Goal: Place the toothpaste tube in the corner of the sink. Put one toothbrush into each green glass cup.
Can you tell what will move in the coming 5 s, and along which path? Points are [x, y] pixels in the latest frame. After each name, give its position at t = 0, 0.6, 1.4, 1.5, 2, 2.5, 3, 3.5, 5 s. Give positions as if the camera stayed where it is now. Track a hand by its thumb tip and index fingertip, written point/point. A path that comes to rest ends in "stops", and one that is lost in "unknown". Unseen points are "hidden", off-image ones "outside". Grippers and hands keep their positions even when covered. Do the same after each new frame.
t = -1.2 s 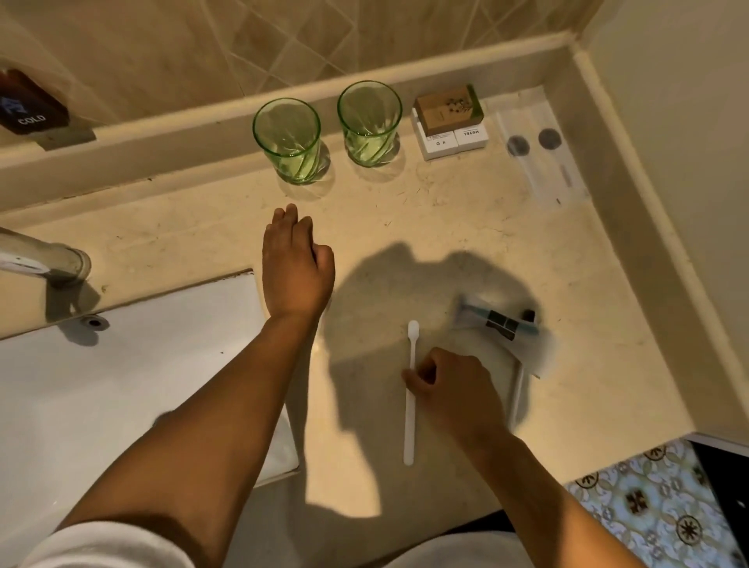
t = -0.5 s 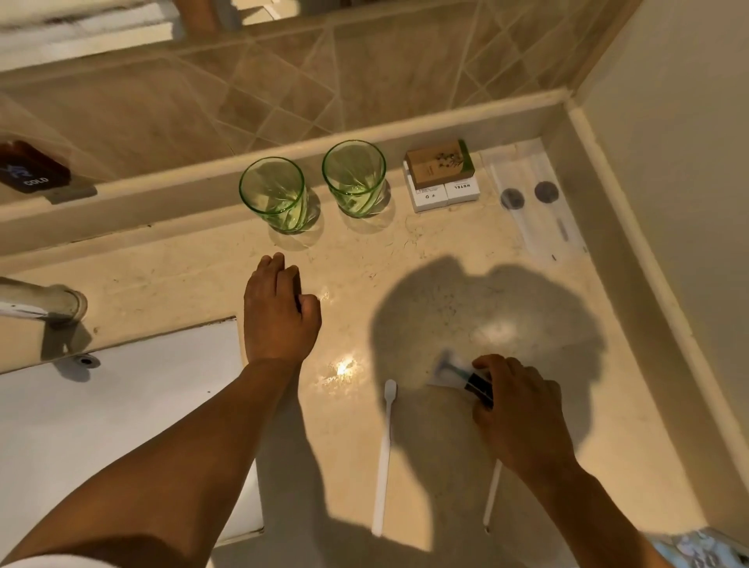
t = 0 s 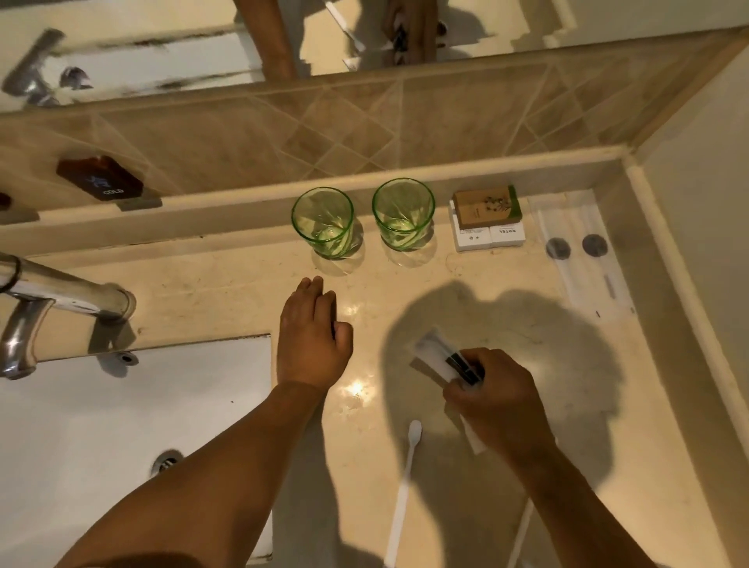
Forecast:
translucent toiletry packet with black label: [461, 370] [286, 320] [273, 268] stops
white toothbrush with black bristles: [403, 497] [403, 497] [403, 497] [403, 497] [403, 497] [403, 497] [407, 471] [444, 202] [430, 180]
left hand: [334, 324]/[328, 300] [265, 307]/[281, 317] [262, 242]/[261, 243] [262, 242]/[260, 239] [243, 244]/[240, 236] [330, 378]/[333, 349] [346, 364]/[325, 326] stops
right hand: [445, 380]/[449, 364] [260, 314]/[283, 303] [277, 266]/[285, 255] [278, 266]/[288, 256] [285, 269]/[296, 263] [404, 413]/[412, 436] [401, 443]/[412, 470] [452, 198]/[446, 206] [429, 174]/[426, 188]

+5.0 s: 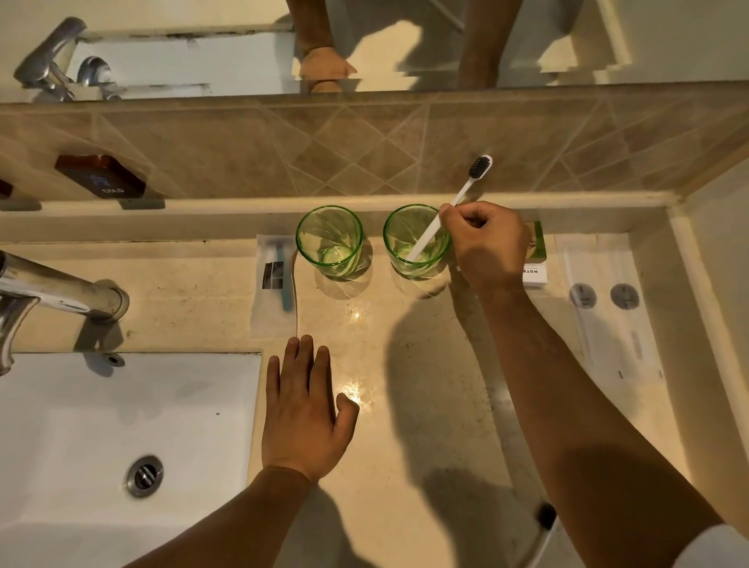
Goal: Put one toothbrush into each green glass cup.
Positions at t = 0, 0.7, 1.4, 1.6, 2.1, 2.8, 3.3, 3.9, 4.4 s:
white toothbrush with black bristles: [537, 553] outside [473, 526] [439, 410] [379, 194] [347, 208] [353, 212] [359, 215] [360, 212]
right hand: [447, 204]/[443, 218] [535, 508]/[542, 522] [471, 498]/[477, 525] [438, 387]/[431, 400] [382, 190]/[368, 185] [346, 196]/[338, 203] [352, 201]/[345, 217] [361, 203]/[358, 226] [360, 193]/[356, 224]

